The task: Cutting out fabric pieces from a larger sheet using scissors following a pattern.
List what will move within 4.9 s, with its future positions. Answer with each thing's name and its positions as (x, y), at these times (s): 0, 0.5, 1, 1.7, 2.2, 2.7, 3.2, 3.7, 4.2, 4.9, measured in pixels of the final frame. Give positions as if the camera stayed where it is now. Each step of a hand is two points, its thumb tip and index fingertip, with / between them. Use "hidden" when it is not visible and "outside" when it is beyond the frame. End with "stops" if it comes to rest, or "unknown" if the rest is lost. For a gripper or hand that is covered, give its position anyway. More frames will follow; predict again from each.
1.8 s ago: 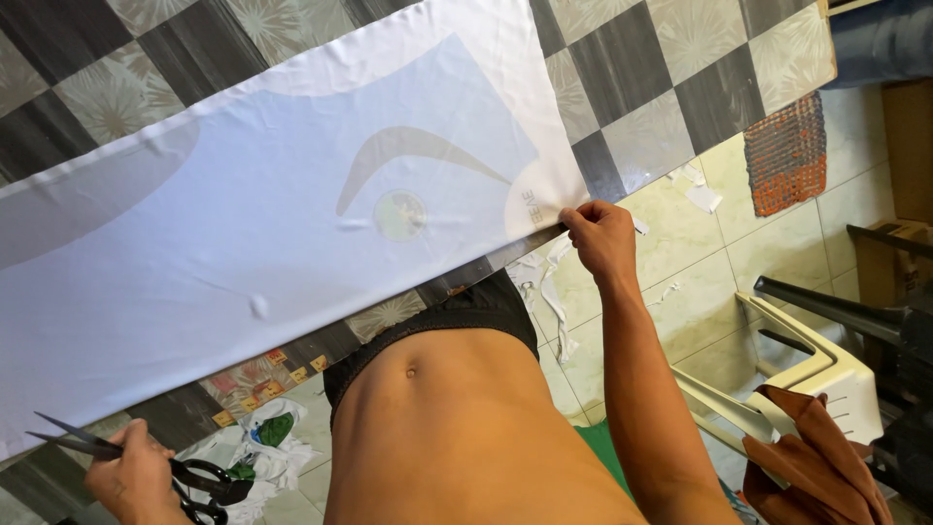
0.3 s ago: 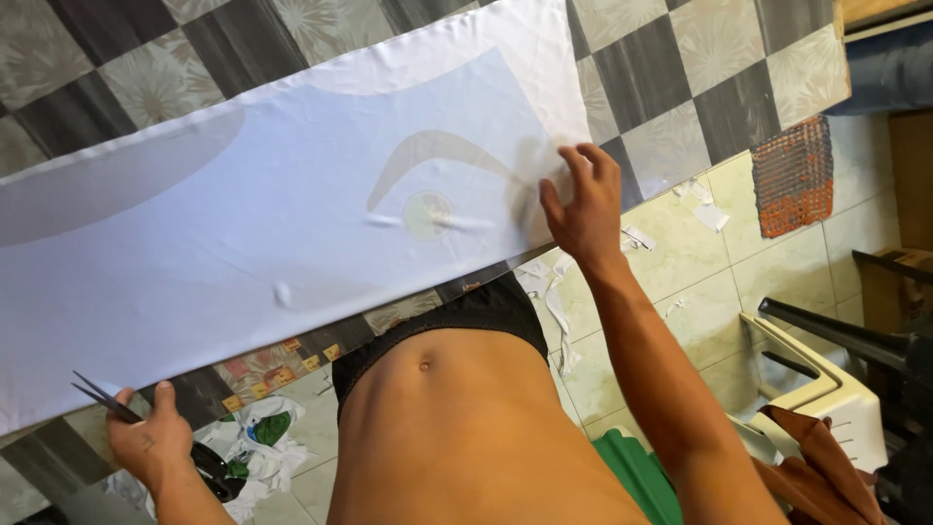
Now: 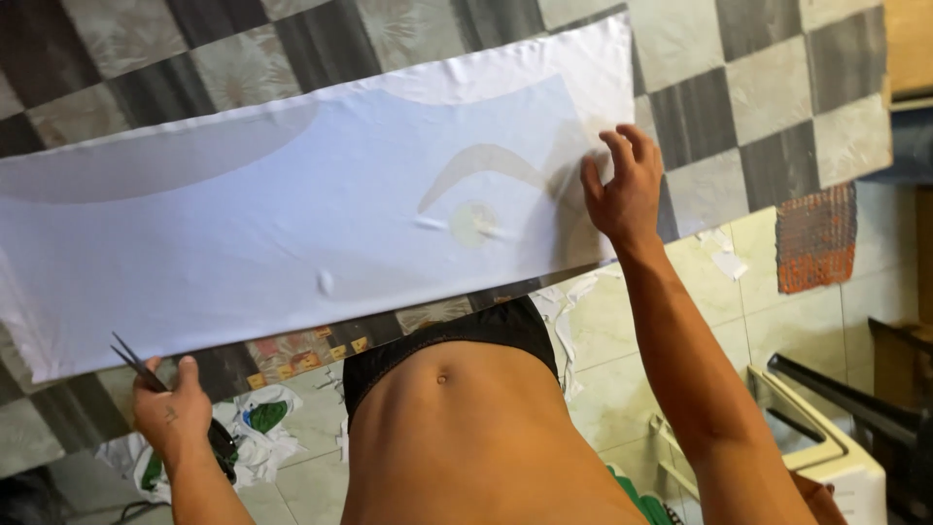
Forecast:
black scissors: (175, 404) (165, 471) (88, 336) (181, 465) (150, 431) (132, 426) (100, 410) (71, 394) (52, 363) (22, 332)
pale blue printed fabric sheet: (321, 211) (370, 190) (370, 190) (370, 190) (314, 242) (251, 279) (163, 316) (7, 346) stops
narrow white fabric strip: hidden hidden hidden hidden hidden (23, 315) (25, 314) (26, 313) (30, 309) (71, 291)
left hand: (183, 360)/(161, 361) (135, 409)/(152, 416) (75, 321)/(100, 302) (84, 384)/(70, 373) (73, 383)/(65, 381) (73, 384)/(71, 382) (78, 382)/(72, 382) (76, 382)/(71, 383) (85, 408)/(75, 390) (118, 454)/(111, 386)
right hand: (589, 157)/(602, 134) (566, 80)/(588, 49) (190, 409)/(179, 374) outside/(190, 496) (119, 477)/(162, 461) (106, 470)/(141, 469) (76, 458)/(116, 466) (41, 439)/(95, 449) (32, 403)/(80, 421) (4, 368)/(63, 387)

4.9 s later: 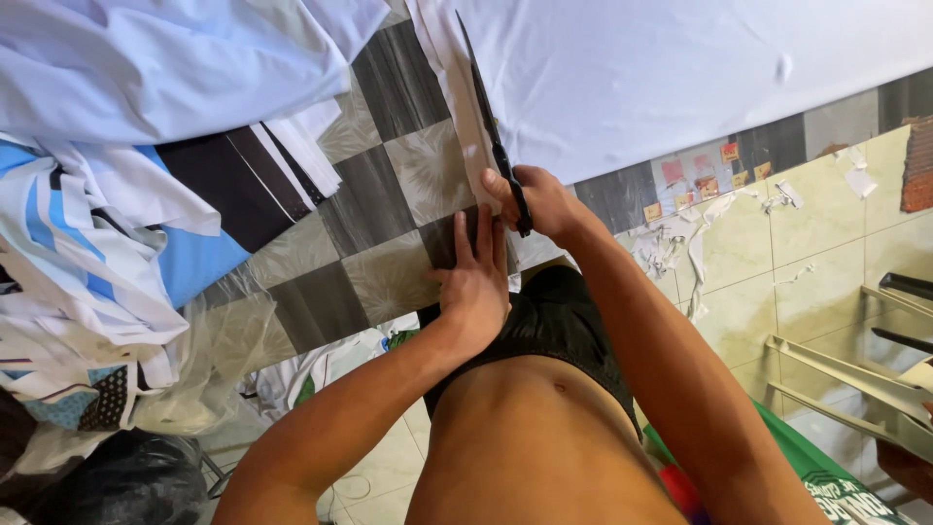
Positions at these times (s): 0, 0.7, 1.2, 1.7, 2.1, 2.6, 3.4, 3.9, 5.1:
black scissors: (493, 134) (476, 86) (465, 55) (466, 42) (568, 166) (648, 242) (831, 242) outside outside
narrow white fabric strip: (466, 117) (455, 91) (455, 88) (454, 99) (470, 195) hidden hidden hidden hidden
left hand: (497, 305)/(498, 228) (507, 305)/(498, 227) (510, 305)/(498, 225) (509, 266)/(498, 212) (497, 316)/(497, 312) (529, 246)/(516, 207) (557, 145)/(521, 101) (538, 128)/(486, 104) outside
right hand: (475, 175)/(506, 208) (455, 120)/(488, 159) (441, 91)/(480, 128) (452, 62)/(483, 123) (577, 202)/(569, 232) (661, 277)/(625, 289) (833, 276)/(795, 278) outside/(896, 215) outside/(919, 180)

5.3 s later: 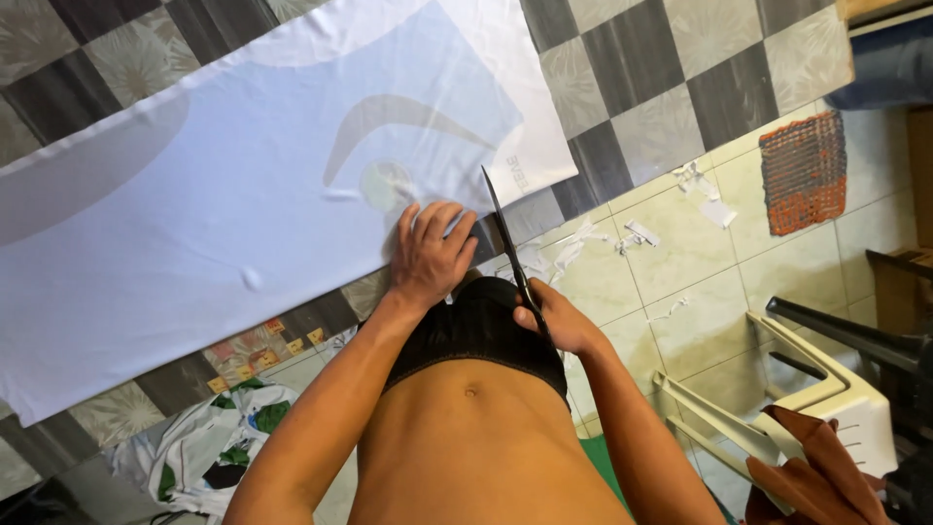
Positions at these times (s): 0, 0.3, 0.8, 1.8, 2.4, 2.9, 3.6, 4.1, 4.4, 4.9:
black scissors: (516, 262) (516, 261) (515, 262) (505, 256) (496, 258) (485, 257) (471, 259) (466, 247) (465, 235) (460, 236)
left hand: (475, 236)/(473, 212) (476, 237)/(473, 214) (477, 237)/(473, 216) (474, 240)/(474, 217) (452, 233)/(454, 205) (251, 262)/(208, 211) (241, 284)/(200, 232) stops
right hand: (506, 313)/(516, 306) (508, 309)/(520, 308) (506, 308)/(520, 311) (485, 301)/(502, 312) (469, 299)/(485, 314) (458, 294)/(470, 315) (443, 286)/(455, 314) (441, 270)/(443, 296) (439, 256)/(443, 288) (431, 251)/(434, 285)

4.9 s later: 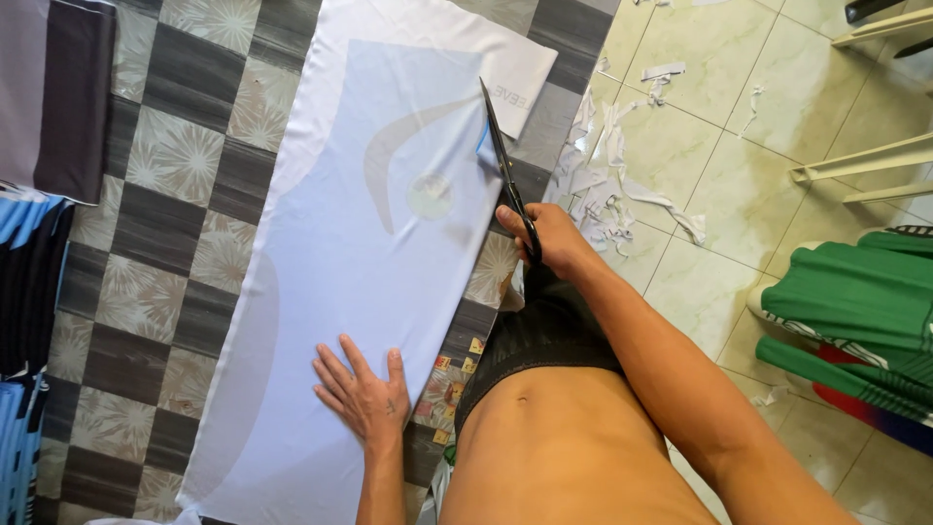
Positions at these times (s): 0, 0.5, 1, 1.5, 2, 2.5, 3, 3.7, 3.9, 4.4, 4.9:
black scissors: (509, 178) (499, 174) (485, 162) (475, 150) (467, 132) (467, 116) (471, 102) (552, 167) (559, 175) (521, 144) (598, 207)
white fabric scrap with lettering: (518, 82) (518, 82) (518, 82) (518, 82) (518, 82) (518, 82) (518, 82) (534, 95) (536, 108) (534, 100) (550, 115)
right hand: (498, 209)/(523, 233) (481, 198)/(507, 225) (465, 184)/(488, 215) (453, 168)/(473, 201) (442, 143)/(453, 181) (440, 128)/(461, 169) (447, 113)/(464, 157) (543, 194)/(555, 227) (550, 205)/(568, 237) (508, 163)/(525, 199) (591, 238)/(618, 263)

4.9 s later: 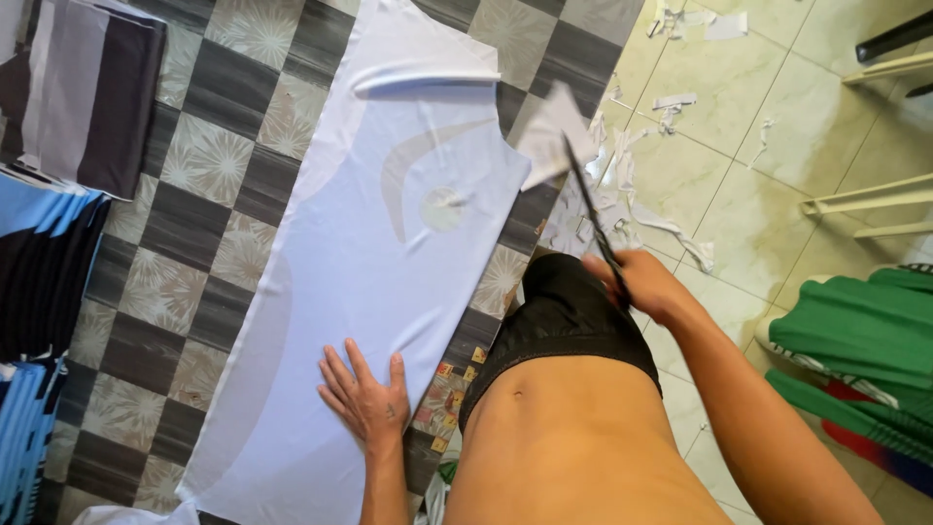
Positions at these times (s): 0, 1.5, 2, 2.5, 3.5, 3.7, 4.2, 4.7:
black scissors: (596, 226) outside outside (579, 71) (535, 82) (534, 80) (526, 77) (512, 76)
pale blue printed fabric sheet: (362, 277) (362, 277) (334, 281) (350, 263) (364, 250) stops
left hand: (396, 357)/(346, 342) (423, 310)/(384, 333) (330, 183)/(300, 185) (432, 226)/(388, 242) (439, 237)/(396, 258) stops
right hand: (588, 255)/(613, 281) (478, 6)/outside outside (627, 87)/(641, 79) (565, 107)/(592, 103) (564, 108)/(594, 102) (560, 101)/(589, 98) (541, 101)/(573, 93)

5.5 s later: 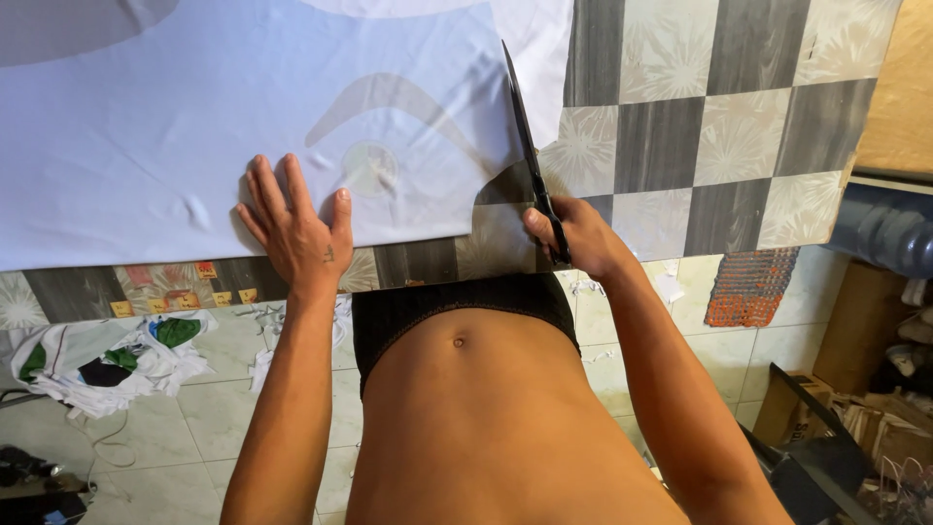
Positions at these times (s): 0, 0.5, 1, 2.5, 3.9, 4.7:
black scissors: (534, 163) (531, 146) (524, 128) (507, 79) (696, 242) (627, 107)
pale blue printed fabric sheet: (255, 124) (255, 124) (255, 124) (255, 124) (206, 194) (315, 215)
plain white angular fabric scrap: (542, 73) (542, 73) (542, 73) (542, 73) (693, 142) (710, 144)
left hand: (344, 193)/(288, 157) (343, 192)/(287, 157) (342, 192)/(288, 156) (339, 189)/(286, 157) (470, 266)/(451, 214) (486, 225)/(442, 192)
right hand: (519, 211)/(541, 236) (515, 193)/(542, 218) (507, 171)/(533, 196) (487, 105)/(517, 141) (664, 289)/(668, 293) (672, 143)/(675, 130)

